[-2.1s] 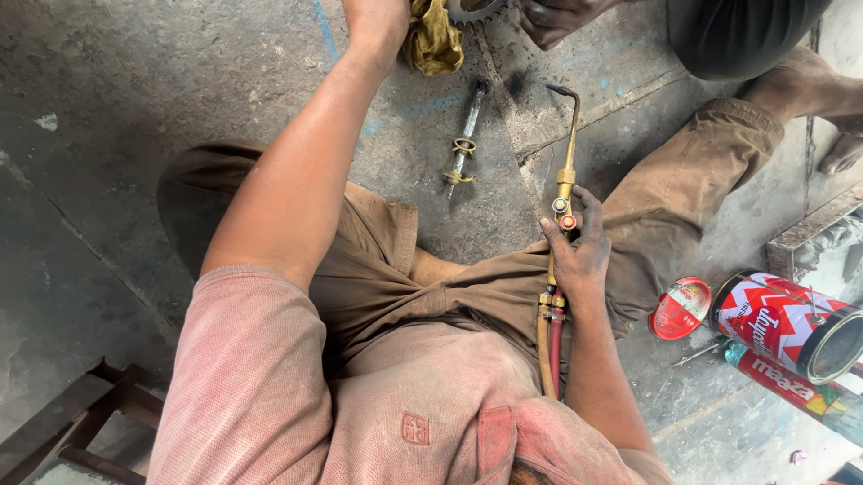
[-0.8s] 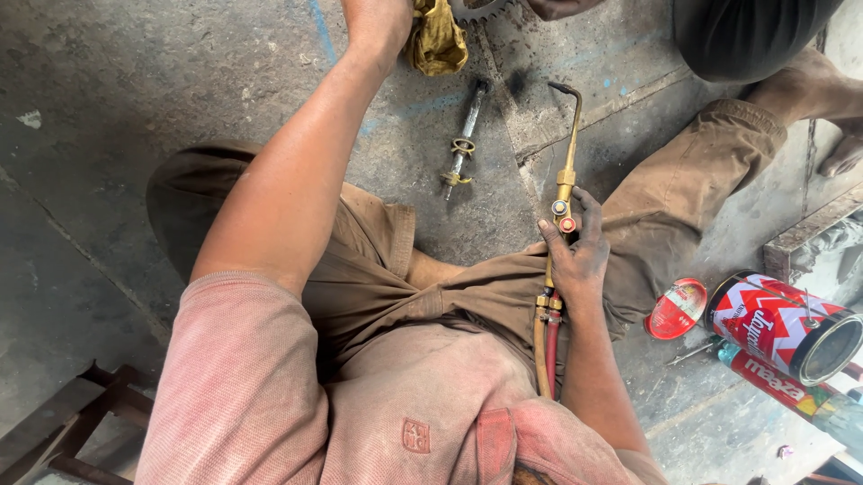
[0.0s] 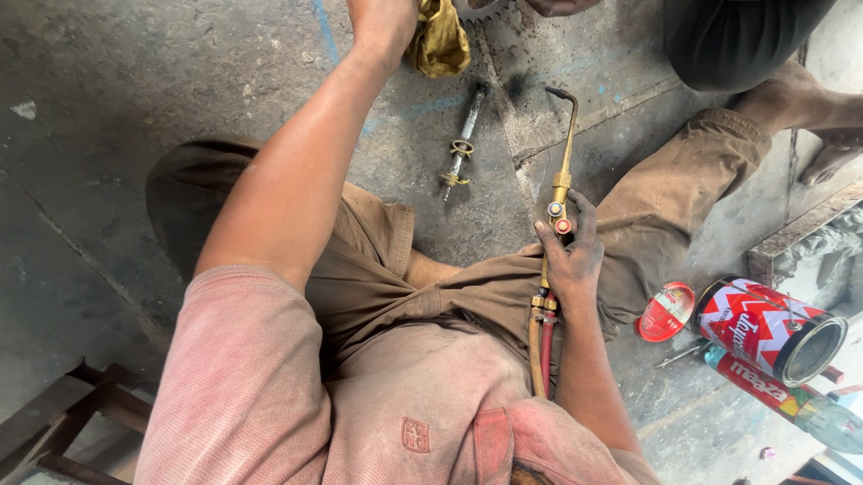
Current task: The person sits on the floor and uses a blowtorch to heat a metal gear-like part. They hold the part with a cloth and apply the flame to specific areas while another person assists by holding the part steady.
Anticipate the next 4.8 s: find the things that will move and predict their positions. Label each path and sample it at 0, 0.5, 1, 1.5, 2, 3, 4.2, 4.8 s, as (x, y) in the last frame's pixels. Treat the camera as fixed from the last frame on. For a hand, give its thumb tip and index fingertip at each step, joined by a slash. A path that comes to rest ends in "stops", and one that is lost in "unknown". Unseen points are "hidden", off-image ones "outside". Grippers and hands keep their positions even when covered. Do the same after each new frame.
left hand: outside outside outside outside outside outside outside/(426, 10) outside

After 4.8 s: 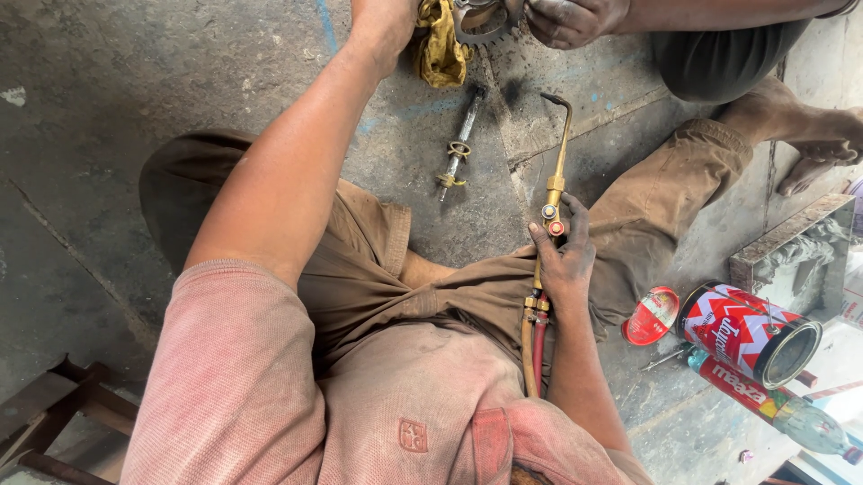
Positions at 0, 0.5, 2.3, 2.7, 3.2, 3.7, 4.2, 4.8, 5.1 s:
brass gas blowtorch: (552, 210) (552, 210) (531, 220) (516, 225) (510, 228) (528, 213) (539, 205) stops
yellow cloth rag: (440, 50) (437, 47) hidden (421, 57) (408, 60) (423, 76) (433, 64) stops
metal sprocket with hub: (480, 16) (475, 14) hidden (529, 63) (518, 58) (500, 54) (483, 51) stops
right hand: (532, 225)/(563, 196) (533, 225)/(564, 196) (519, 228)/(566, 199) (515, 235)/(560, 204) (510, 238)/(547, 203) (529, 221)/(539, 198) (538, 215)/(544, 185) stops

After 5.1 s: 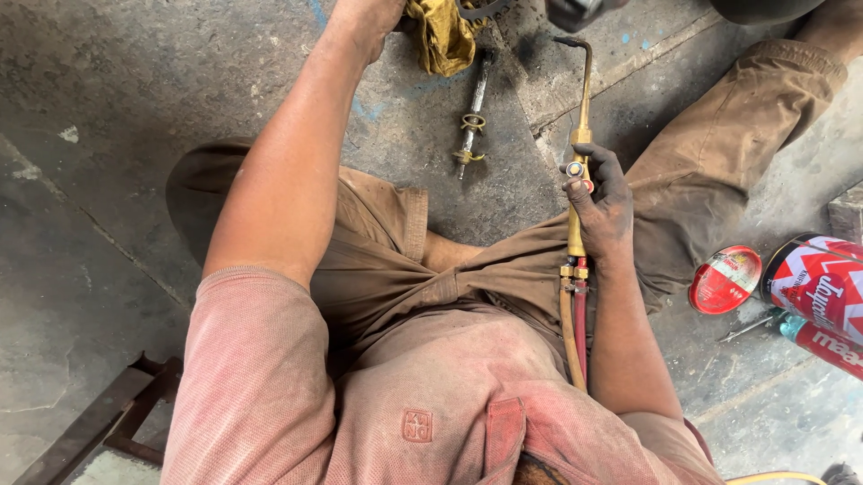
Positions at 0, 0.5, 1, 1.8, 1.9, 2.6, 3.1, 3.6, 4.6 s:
brass gas blowtorch: (578, 170) (573, 175) (577, 172) (578, 161) (578, 161) (570, 162) (566, 164) (560, 162) (551, 175)
yellow cloth rag: (442, 35) (440, 40) (440, 28) outside outside outside (498, 39) (309, 103) (309, 103)
metal spark lighter: (473, 115) (473, 115) (473, 115) (473, 115) (473, 115) (473, 115) (473, 115) (473, 115) (485, 99)
metal sprocket with hub: (481, 5) (483, 0) outside outside outside outside stops
left hand: outside/(406, 10) outside/(399, 10) outside outside outside outside (451, 25)/(444, 33) (371, 117)/(396, 85) (486, 149)/(487, 114)
right hand: (568, 182)/(579, 148) (551, 190)/(580, 158) (588, 180)/(644, 138) (783, 240)/(846, 212) (728, 198)/(811, 183) (551, 170)/(579, 135) (548, 180)/(574, 164) (545, 180)/(573, 171) (544, 194)/(558, 179)

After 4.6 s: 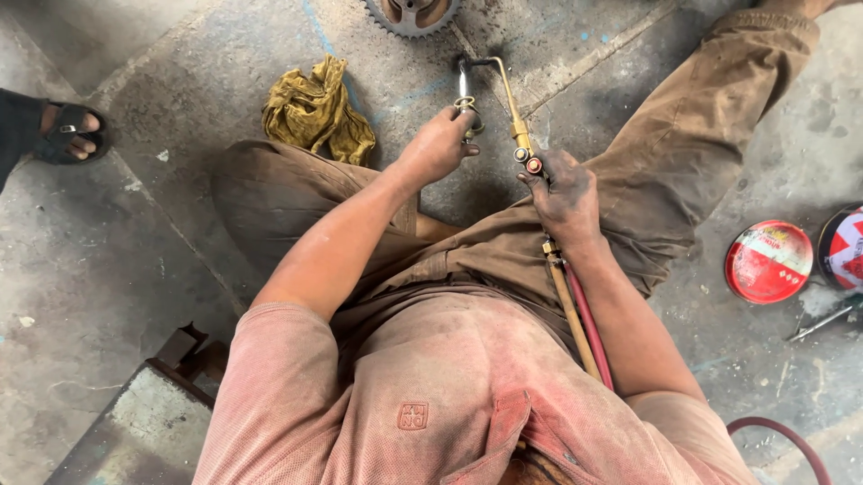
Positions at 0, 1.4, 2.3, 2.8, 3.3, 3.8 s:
left hand: (477, 149)/(474, 120) (483, 160)/(474, 129) (476, 164)/(470, 120) (471, 164)/(468, 133) (473, 168)/(470, 136) (464, 160)/(471, 133)

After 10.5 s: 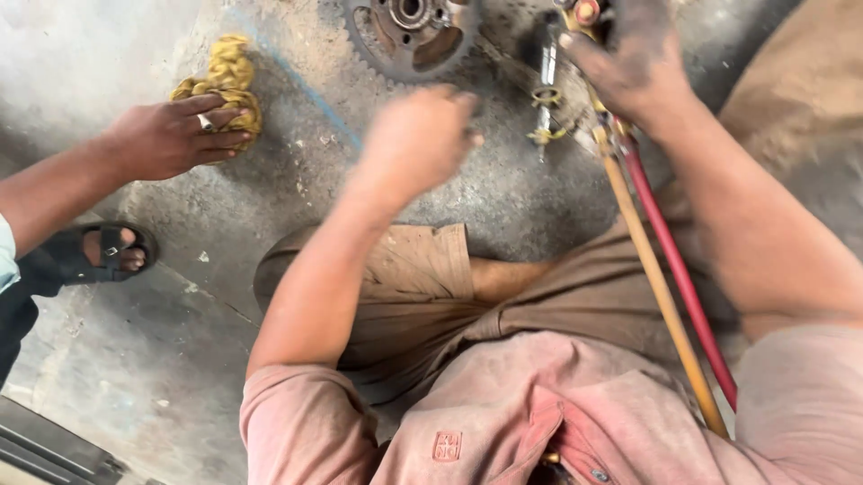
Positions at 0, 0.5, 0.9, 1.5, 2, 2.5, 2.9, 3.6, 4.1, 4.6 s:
brass gas blowtorch: (580, 16) (620, 188) (626, 184) (621, 181) (666, 192) (586, 190) (569, 173) (576, 175) (588, 178) (614, 167)
metal spark lighter: (546, 89) (545, 89) (537, 105) (529, 105) (580, 155) (586, 142) (591, 129) (590, 118) (594, 102) (571, 125)
left hand: (476, 141)/(465, 110) (547, 134)/(545, 112) (547, 161)/(546, 128) (536, 153)/(538, 132) (578, 189)/(607, 151) (570, 196)/(619, 167) (551, 178)/(590, 142) (557, 181)/(605, 144) (570, 186)/(621, 146) (471, 123)/(472, 115)
right hand: (573, 41)/(597, 24) (613, 212)/(640, 196) (617, 206)/(635, 193) (614, 202)/(631, 187) (656, 210)/(679, 196) (590, 207)/(611, 195) (573, 194)/(589, 175) (578, 193)/(597, 177) (590, 194)/(609, 176) (614, 182)/(636, 161)

